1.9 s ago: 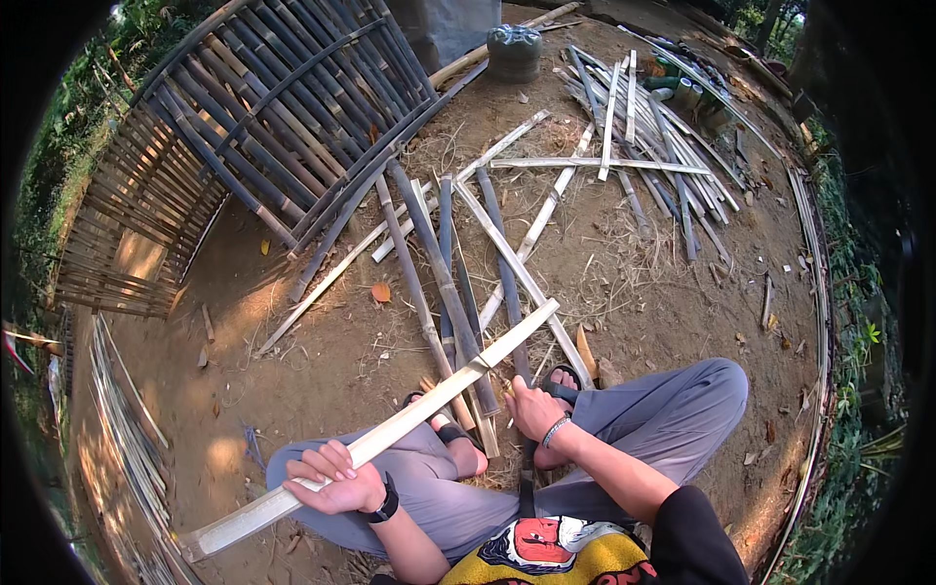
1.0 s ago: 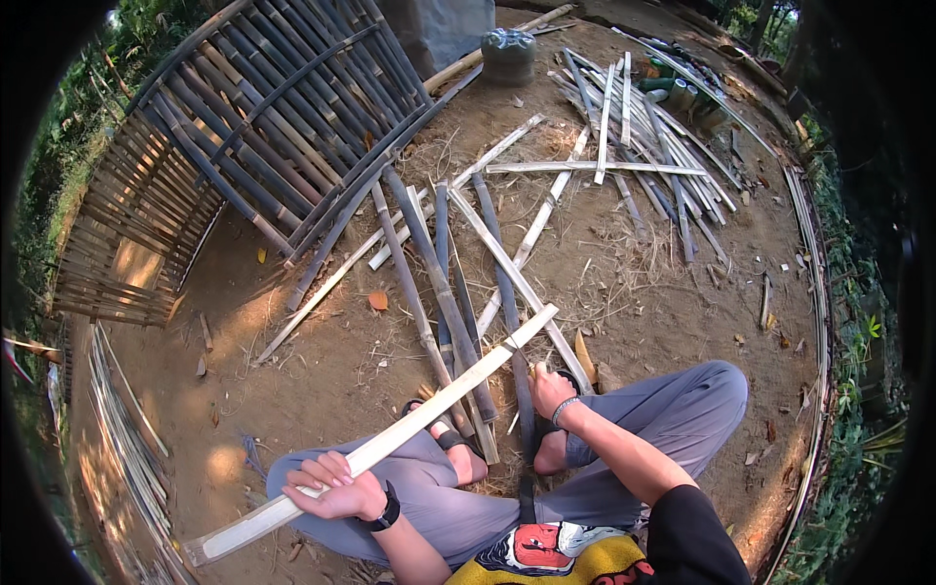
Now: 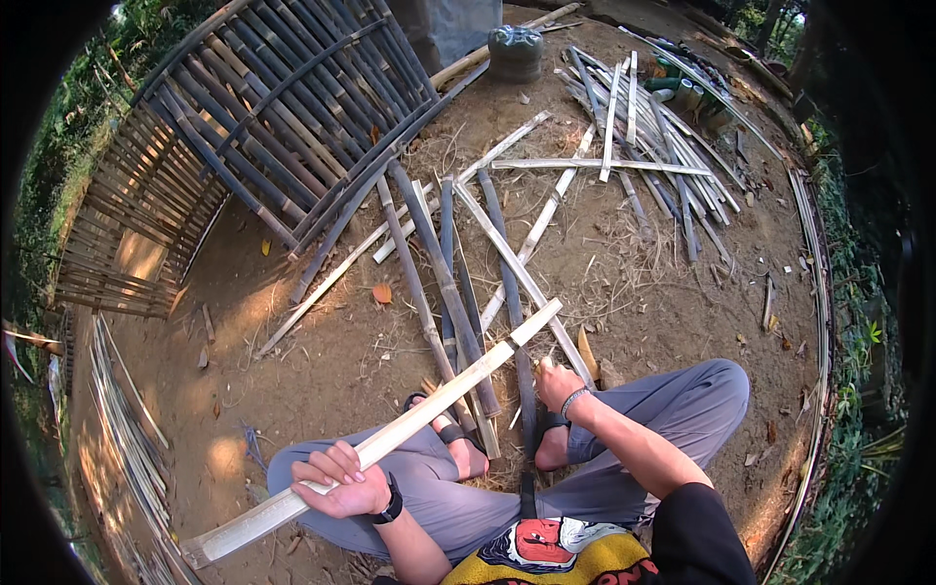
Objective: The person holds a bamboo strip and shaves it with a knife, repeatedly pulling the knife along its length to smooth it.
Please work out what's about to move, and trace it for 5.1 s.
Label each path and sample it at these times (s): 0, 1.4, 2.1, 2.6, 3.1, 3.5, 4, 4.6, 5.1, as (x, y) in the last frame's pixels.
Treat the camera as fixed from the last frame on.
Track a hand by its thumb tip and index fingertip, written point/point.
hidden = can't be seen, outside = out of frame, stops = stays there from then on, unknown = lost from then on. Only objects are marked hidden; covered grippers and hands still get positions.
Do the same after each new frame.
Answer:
knife with yellow handle: (531, 361) (534, 302) (620, 283) (544, 318) (532, 325) (533, 341) (527, 365) (520, 373) (534, 351)
left hand: (290, 481)/(327, 483) (291, 486)/(328, 485) (301, 482)/(337, 483) (306, 485)/(341, 487) (306, 488)/(342, 487) (305, 487)/(340, 489) (303, 481)/(336, 483) (303, 479)/(335, 482) (333, 503)/(344, 493)
right hand: (532, 380)/(542, 378) (512, 342)/(524, 324) (602, 311)/(616, 301) (533, 355)/(542, 341) (526, 354)/(532, 332) (535, 359)/(545, 356) (536, 382)/(544, 379) (539, 380)/(551, 375) (538, 376)/(548, 372)

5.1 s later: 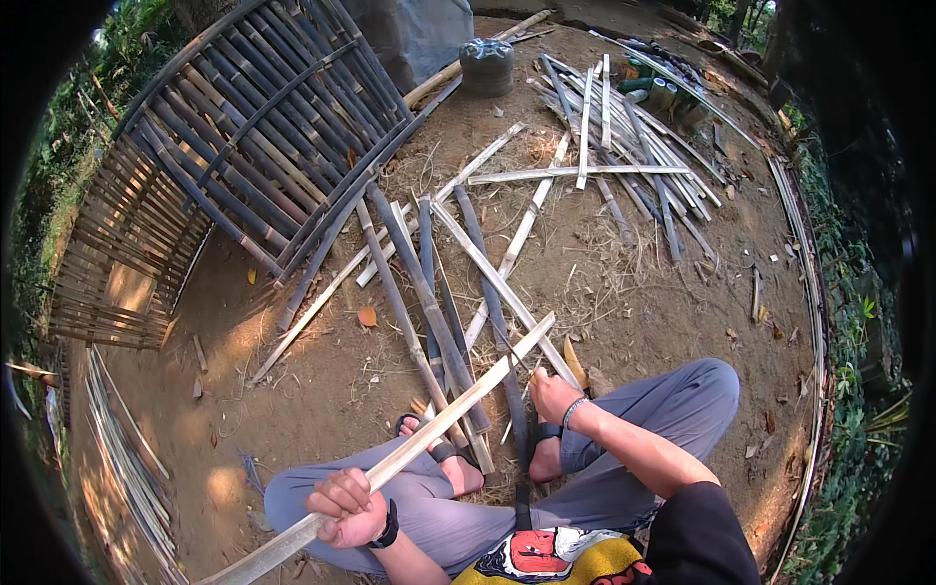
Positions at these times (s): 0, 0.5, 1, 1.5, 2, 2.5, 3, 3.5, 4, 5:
long flat bamboo strip: (405, 452) (415, 451) (417, 447) (417, 449) (422, 445) (427, 441) (427, 447) (431, 444) (436, 437) (435, 433)
knife with yellow handle: (522, 364) (510, 376) (535, 360) (512, 375) (555, 341) (549, 337) (548, 340) (529, 364) (551, 343) (564, 327)
left hand: (327, 523)/(338, 513) (344, 536)/(342, 521) (337, 528)/(339, 513) (341, 541)/(338, 524) unknown
right hand: (528, 389)/(538, 384) (522, 388)/(531, 379) (541, 377)/(550, 377) (527, 391)/(534, 385) (560, 357)/(566, 356) (558, 350)/(563, 348) (561, 352)/(564, 350) (542, 381)/(546, 377) (560, 359)/(564, 355) (569, 339)/(572, 332)

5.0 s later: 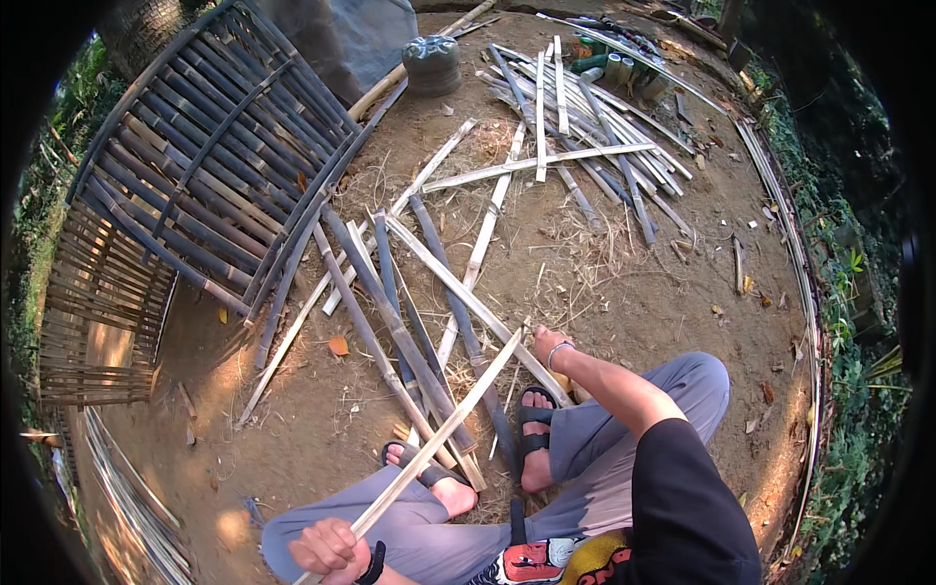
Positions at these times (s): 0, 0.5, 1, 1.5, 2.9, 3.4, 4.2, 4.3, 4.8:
long flat bamboo strip: (401, 481) (398, 483) (389, 491) (377, 499) (386, 485) (383, 481) (383, 478) (379, 468) (384, 474)
knife with yellow handle: (532, 331) (531, 332) (528, 335) (488, 438) (525, 372) (503, 384) (504, 373) (502, 368) (512, 357)
left hand: outside/(329, 570) outside/(328, 571) outside/(319, 564) outside/(327, 560) outside/(322, 561) (275, 579)/(316, 557) (271, 575)/(309, 556) (264, 566)/(305, 549) (269, 567)/(310, 549)
right hand: (539, 342)/(542, 335) (539, 343)/(543, 338) (537, 350)/(543, 341) (495, 448)/(510, 438) (529, 390)/(540, 385) (507, 396)/(518, 392) (513, 388)/(519, 377) (511, 383)/(518, 373) (516, 371)/(520, 365)

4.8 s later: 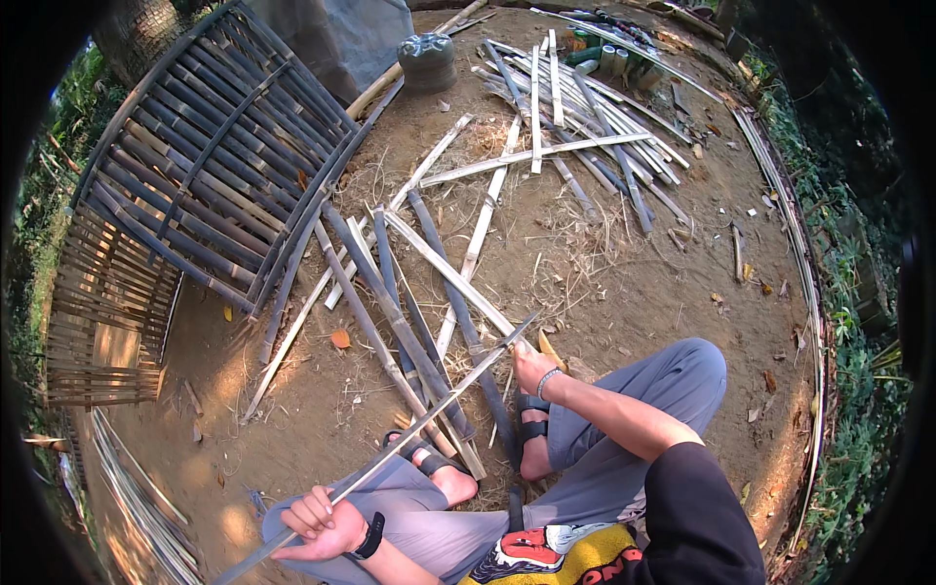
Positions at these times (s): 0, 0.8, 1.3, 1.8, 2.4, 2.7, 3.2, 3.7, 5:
long flat bamboo strip: (382, 459) (378, 467) (384, 457) (387, 454) (386, 449) (388, 448) (384, 453) (359, 465) (236, 231)
knife with yellow handle: (510, 347) (504, 367) (521, 343) (532, 334) (543, 329) (543, 333) (538, 329) (539, 320) (361, 199)
left hand: (268, 552)/(309, 533) (273, 559)/(314, 538) (268, 549)/(309, 531) (265, 546)/(307, 529) (265, 545)/(306, 530) (263, 542)/(305, 527) (266, 550)/(307, 532) (265, 538)/(303, 522) (158, 275)/(217, 242)
right hand: (514, 360)/(518, 355) (514, 391)/(522, 385) (526, 367)/(532, 364) (533, 357)/(538, 354) (552, 349)/(554, 344) (549, 351)/(553, 346) (546, 349)/(549, 344) (542, 337)/(548, 331) (365, 266)/(384, 227)

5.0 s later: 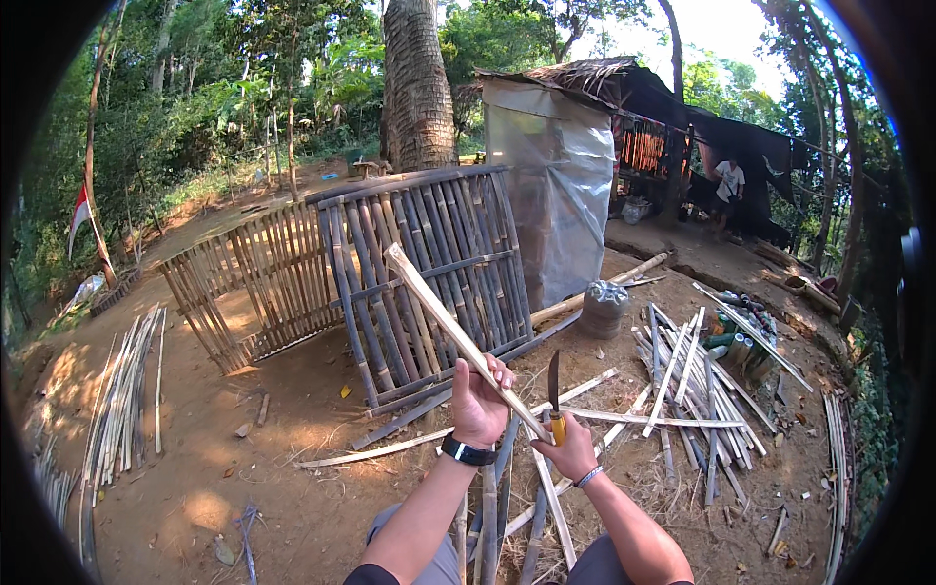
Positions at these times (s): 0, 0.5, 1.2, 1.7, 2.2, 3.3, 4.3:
long flat bamboo strip: (487, 371) (511, 379) (511, 368) (544, 335) (527, 347) (496, 379) (560, 312)
knife with yellow handle: (554, 402) (565, 416) (566, 414) (578, 401) (568, 411) (557, 417) (600, 386)
left hand: (450, 360)/(488, 372) (498, 396)/(523, 402) (469, 319)/(455, 297) (470, 343)/(462, 336) outside (449, 337)/(441, 332) (436, 358)/(437, 332)
right hand: (533, 441)/(556, 425) (541, 462)/(561, 448) (542, 460)/(564, 445) (555, 444)/(571, 425) (547, 455)/(557, 438) (535, 464)/(557, 449) (551, 430)/(576, 424)

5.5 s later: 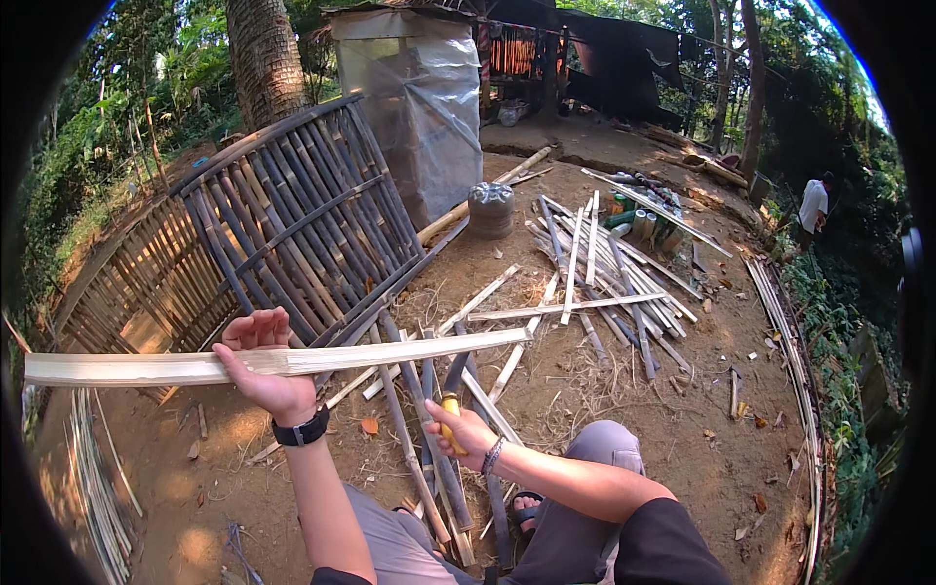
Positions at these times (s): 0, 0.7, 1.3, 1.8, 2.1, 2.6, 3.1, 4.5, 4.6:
long flat bamboo strip: (300, 361) (291, 449) (376, 419) (374, 435) (374, 438) (365, 422) (419, 442) (448, 481) (448, 491)
knife with yellow handle: (450, 392) (450, 412) (530, 354) (481, 392) (477, 398) (571, 345) (615, 345) (655, 363) (660, 370)
left hand: (214, 347)/(247, 324) (180, 473)/(212, 487) (196, 471)/(217, 495) (209, 463)/(229, 486) (202, 473)/(222, 492) (184, 486)/(205, 503) (183, 496)/(194, 506) (165, 505)/(185, 526) (170, 511)/(188, 531)
right hand: (427, 403)/(434, 417) (465, 432)/(481, 426) (529, 376)/(541, 376) (496, 405)/(512, 404) (496, 410)/(513, 407) (567, 360)/(564, 377) (581, 365)/(583, 364) (633, 417)/(623, 406) (637, 428)/(629, 413)

